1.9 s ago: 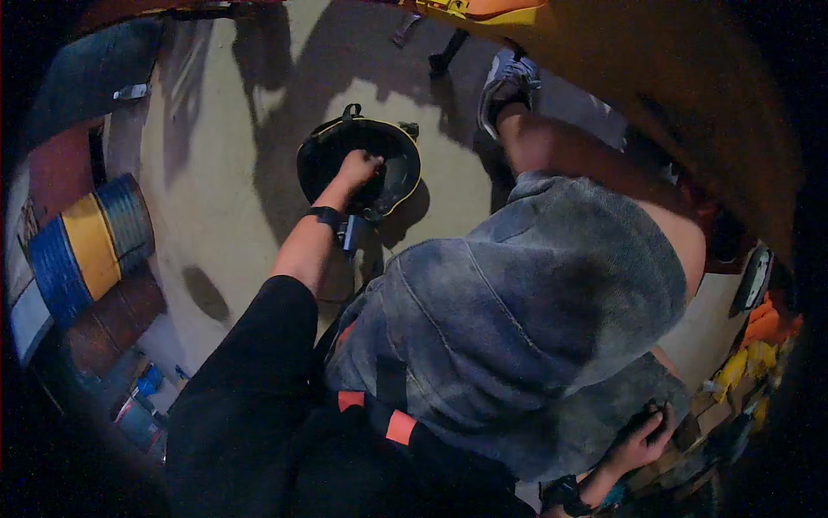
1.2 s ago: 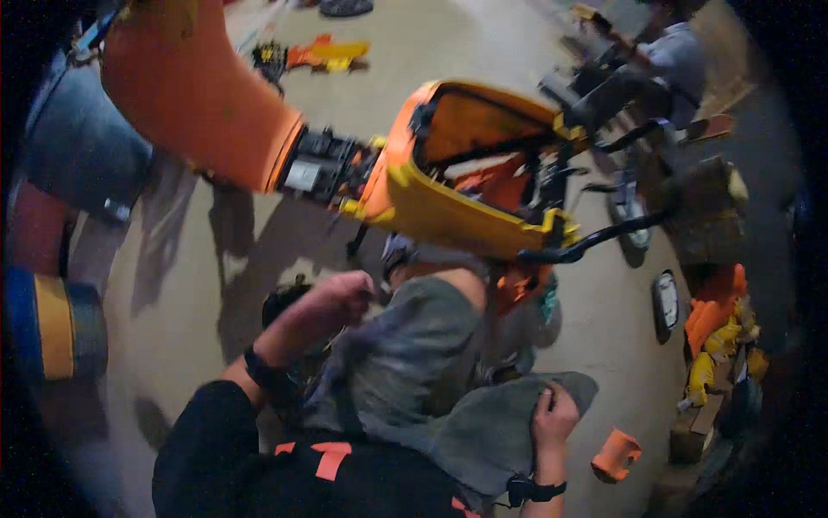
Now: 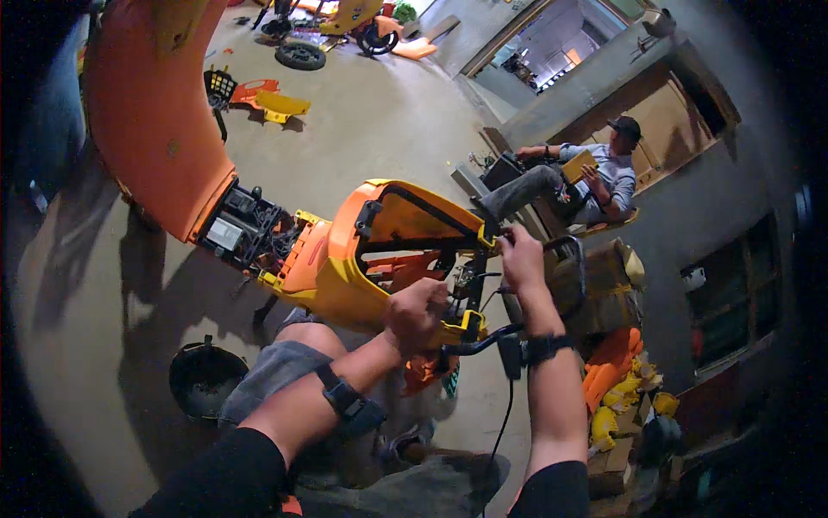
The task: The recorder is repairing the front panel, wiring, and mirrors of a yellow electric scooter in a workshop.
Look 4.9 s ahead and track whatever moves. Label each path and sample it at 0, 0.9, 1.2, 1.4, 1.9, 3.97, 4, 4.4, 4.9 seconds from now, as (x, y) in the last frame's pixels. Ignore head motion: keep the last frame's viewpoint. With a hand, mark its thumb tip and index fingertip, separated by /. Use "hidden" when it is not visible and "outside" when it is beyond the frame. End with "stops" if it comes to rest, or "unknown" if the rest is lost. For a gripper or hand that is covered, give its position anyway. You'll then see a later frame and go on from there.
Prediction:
handful of small dark bolts: hidden hidden hidden hidden hidden (417, 297) (417, 295) (410, 280) (413, 281)
left hand: (443, 288)/(440, 292) (458, 293)/(445, 303) (457, 292)/(445, 303) (457, 292)/(446, 303) (455, 292)/(446, 302) (408, 260)/(427, 272) (405, 258)/(426, 270) (376, 247)/(423, 250) (377, 248)/(415, 254)
right hand: (500, 237)/(503, 230) (489, 234)/(489, 228) (487, 230)/(490, 230) (485, 230)/(494, 232) (481, 227)/(493, 233) (486, 229)/(486, 234) (485, 229)/(485, 234) (426, 266)/(423, 255) (458, 252)/(460, 239)

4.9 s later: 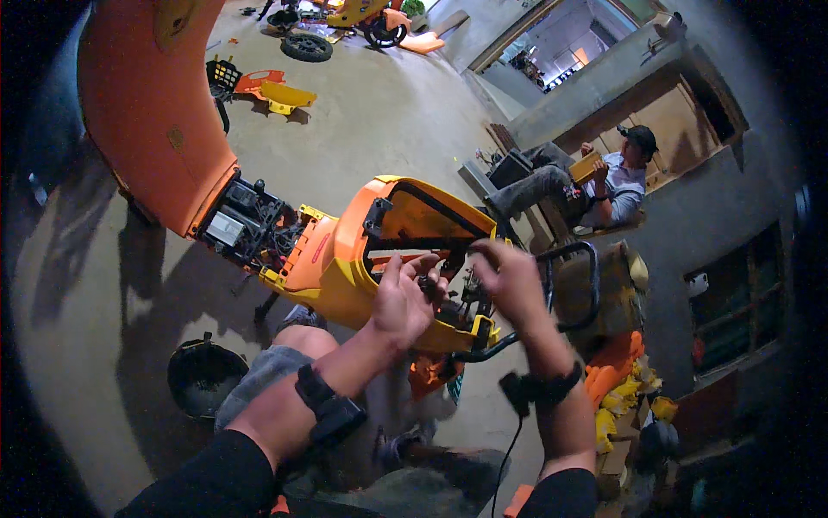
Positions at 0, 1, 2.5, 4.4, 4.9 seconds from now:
left hand: (391, 251)/(431, 258) (456, 292)/(444, 307) (460, 293)/(444, 309) (433, 273)/(433, 253) (450, 281)/(447, 262)
right hand: (476, 257)/(478, 243) (511, 241)/(513, 237) stops

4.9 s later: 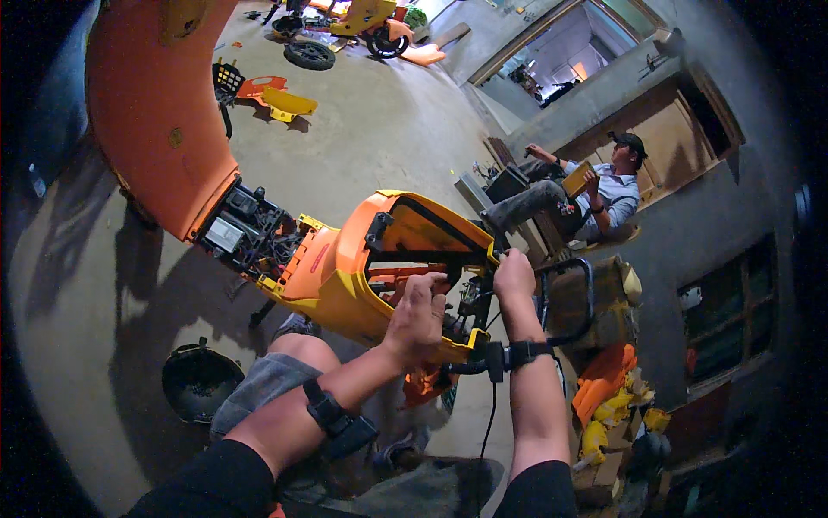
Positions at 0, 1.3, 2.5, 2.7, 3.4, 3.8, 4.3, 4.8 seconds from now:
left hand: (444, 293)/(441, 276) (444, 314)/(439, 312) (454, 347)/(448, 330) (451, 343)/(446, 331) (449, 341)/(446, 330) (455, 343)/(450, 336) (437, 322)/(454, 297) (429, 325)/(438, 305)
right hand: (498, 256)/(506, 252) (472, 342)/(473, 335) (475, 336)/(473, 328) (469, 332)/(473, 330) (461, 330)/(468, 334) (465, 327)/(474, 337) (473, 335)/(476, 323) (467, 327)/(476, 332)

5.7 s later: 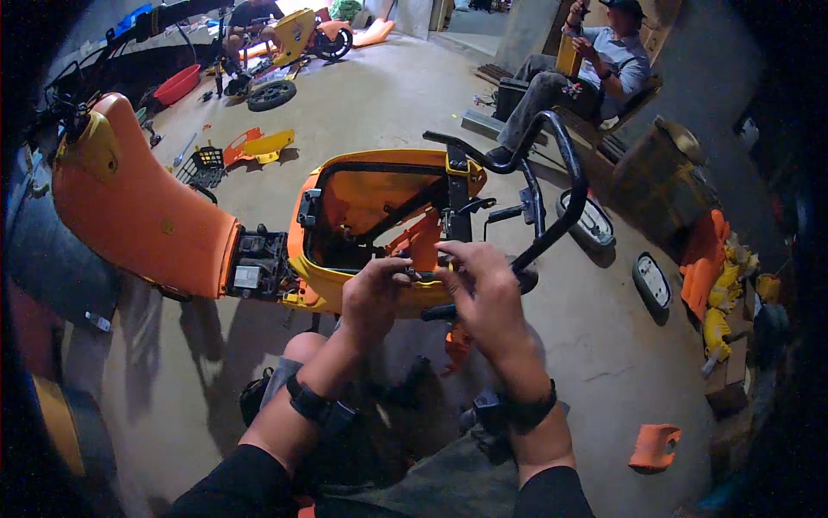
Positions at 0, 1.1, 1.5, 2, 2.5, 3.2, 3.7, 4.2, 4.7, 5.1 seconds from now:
left hand: (403, 279)/(403, 267) (444, 292)/(437, 275) (460, 321)/(448, 274) (457, 320)/(448, 273) (449, 318)/(441, 275) (451, 321)/(446, 275) (443, 312)/(438, 267) (458, 317)/(445, 274) (460, 294)/(444, 280) (455, 286)/(443, 282)
right hand: (443, 272)/(447, 250) (498, 270)/(494, 254) (496, 273)/(482, 256) (484, 271)/(474, 255) (475, 269)/(472, 258) (474, 270)/(481, 254) (459, 258)/(474, 251) (478, 257)/(487, 256) (464, 345)/(466, 335) (469, 389)/(472, 389)

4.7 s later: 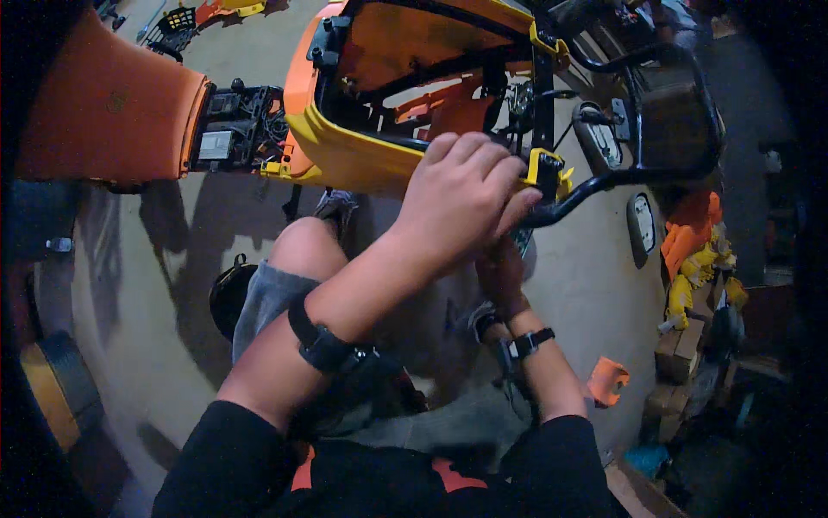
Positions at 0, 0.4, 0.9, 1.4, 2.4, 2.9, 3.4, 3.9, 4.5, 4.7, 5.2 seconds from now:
metal wrench: hidden hidden hidden hidden (533, 217) (563, 167) (542, 165) (520, 179) (511, 166) (501, 162) (473, 109)
left hand: (535, 198)/(514, 173) (530, 186)/(512, 176) (520, 196)/(513, 179) (486, 191)/(484, 164) (518, 205)/(511, 151) (522, 202)/(519, 160) (518, 196)/(514, 161) (512, 211)/(522, 173) (492, 195)/(486, 153) (482, 173)/(467, 135) (467, 151)/(441, 113)
right hand: (483, 243)/(484, 230) (471, 289)/(474, 288) (431, 304)/(436, 303) (414, 300)/(419, 298) (529, 231)/(522, 235) (574, 197)/(581, 167) (554, 200)/(557, 164) (531, 193)/(531, 165) (532, 168)/(536, 149) (530, 169)/(529, 146) (518, 145)/(521, 132)

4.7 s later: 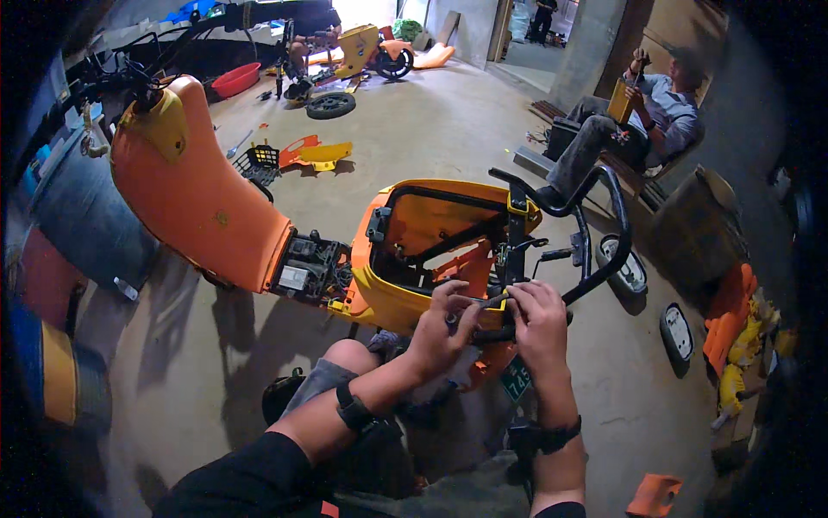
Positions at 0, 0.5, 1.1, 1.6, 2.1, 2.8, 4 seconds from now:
metal wrench: (489, 302) (471, 267) (530, 257) (503, 273) (518, 317) hidden (513, 334)
left hand: (475, 310)/(465, 286) (464, 296)/(448, 272) (489, 323)/(487, 303) (496, 318)/(476, 269) (501, 373)/(512, 365) (494, 340)/(494, 301) (507, 376)/(520, 359)
right hand: (512, 304)/(509, 288) (503, 288)/(505, 279) (520, 273)/(542, 252) (522, 303)/(519, 276) (528, 297)/(509, 300) (534, 314)/(528, 291) (517, 309)/(506, 291)

